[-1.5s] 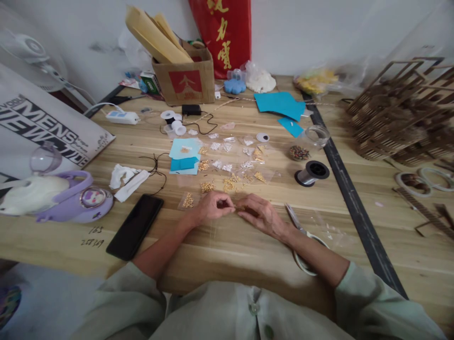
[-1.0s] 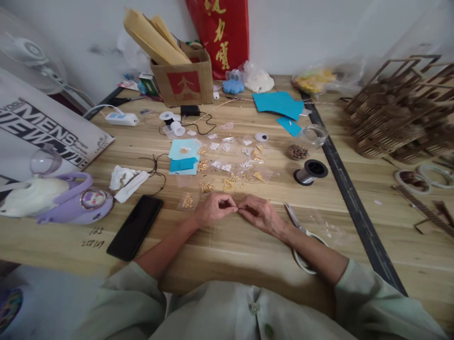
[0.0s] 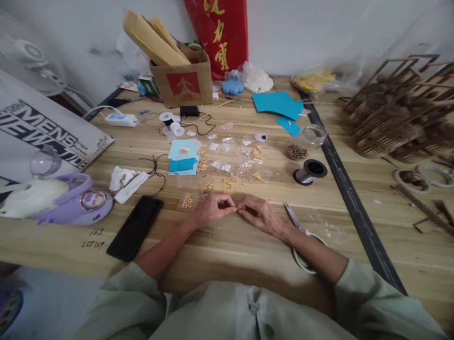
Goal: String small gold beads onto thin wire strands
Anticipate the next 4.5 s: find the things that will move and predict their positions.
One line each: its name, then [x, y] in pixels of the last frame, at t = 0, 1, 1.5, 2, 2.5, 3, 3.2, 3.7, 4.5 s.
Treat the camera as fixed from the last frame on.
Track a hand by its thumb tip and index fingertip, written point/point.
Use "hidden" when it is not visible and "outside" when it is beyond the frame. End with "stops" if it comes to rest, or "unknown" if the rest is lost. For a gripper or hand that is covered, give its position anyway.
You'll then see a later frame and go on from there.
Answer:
small gold bead: hidden hidden [226, 200] [228, 197] [228, 200] [228, 198] [227, 197] [225, 196] [232, 207]
left hand: [237, 210]/[234, 212] [230, 209]/[229, 212] [228, 203]/[224, 201] [229, 203]/[228, 197] [229, 203]/[227, 200] [229, 201]/[227, 199] [227, 200]/[224, 200] [225, 196]/[223, 196] [235, 209]/[233, 208]

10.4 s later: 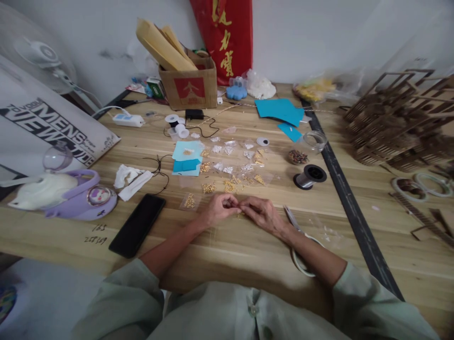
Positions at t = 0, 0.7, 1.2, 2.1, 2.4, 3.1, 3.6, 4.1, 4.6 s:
left hand: [242, 212]/[238, 207] [243, 208]/[237, 210] [240, 207]/[236, 209] [238, 201]/[235, 202] [238, 200]/[235, 201] [238, 201]/[234, 202] [238, 202]/[235, 203] [240, 205]/[237, 205] [244, 205]/[240, 205]

